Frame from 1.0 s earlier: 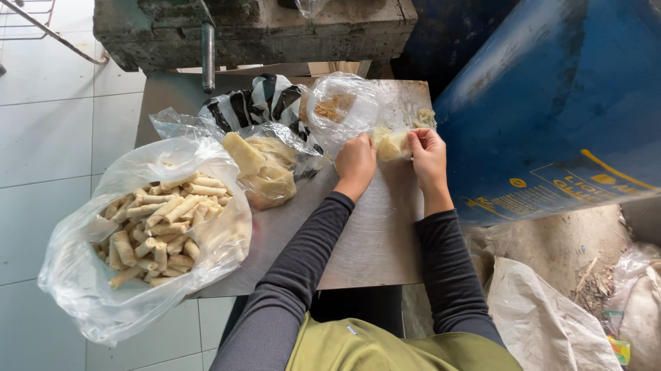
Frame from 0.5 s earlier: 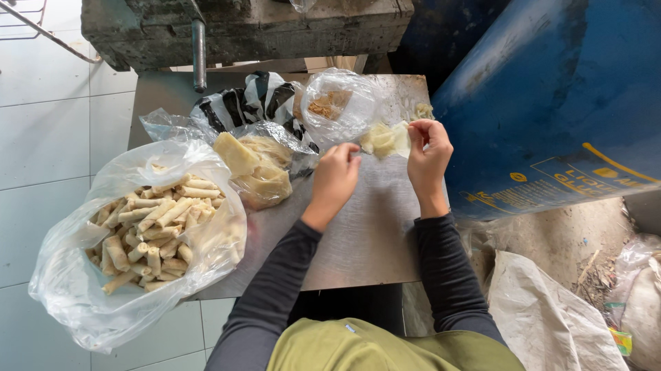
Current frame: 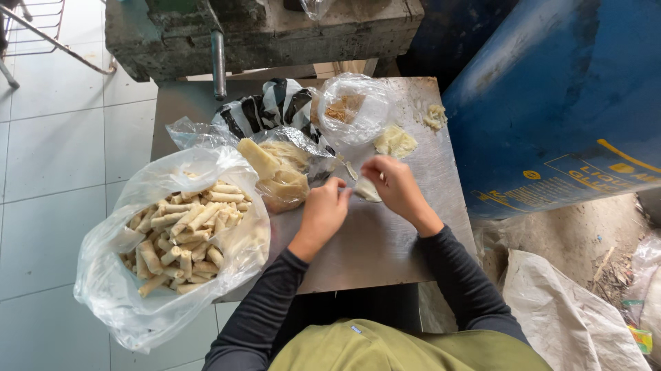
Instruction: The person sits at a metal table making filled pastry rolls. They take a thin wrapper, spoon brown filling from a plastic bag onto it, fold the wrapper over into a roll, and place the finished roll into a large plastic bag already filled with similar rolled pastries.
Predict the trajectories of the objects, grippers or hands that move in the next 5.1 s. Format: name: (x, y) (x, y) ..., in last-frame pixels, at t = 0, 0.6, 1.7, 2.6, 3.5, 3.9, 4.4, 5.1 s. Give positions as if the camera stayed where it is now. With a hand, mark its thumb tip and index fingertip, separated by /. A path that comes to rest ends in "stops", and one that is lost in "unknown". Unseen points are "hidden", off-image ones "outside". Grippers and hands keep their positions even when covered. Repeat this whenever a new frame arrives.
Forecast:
small clear plastic spoon: hidden (361, 108) (383, 173) (399, 195) (343, 108) stops
left hand: (351, 186)/(344, 182) (365, 192)/(357, 182) (355, 190)/(350, 183) (346, 191)/(350, 184) (362, 197)/(359, 189) (364, 198)/(360, 188) (364, 198)/(359, 191) (360, 201)/(356, 193)
right hand: (365, 172)/(366, 169) (369, 113)/(368, 108) (410, 182)/(403, 179) (425, 210)/(420, 201) (387, 203)/(391, 201) (372, 204)/(378, 193) (372, 206)/(369, 195) (371, 194)/(369, 193)

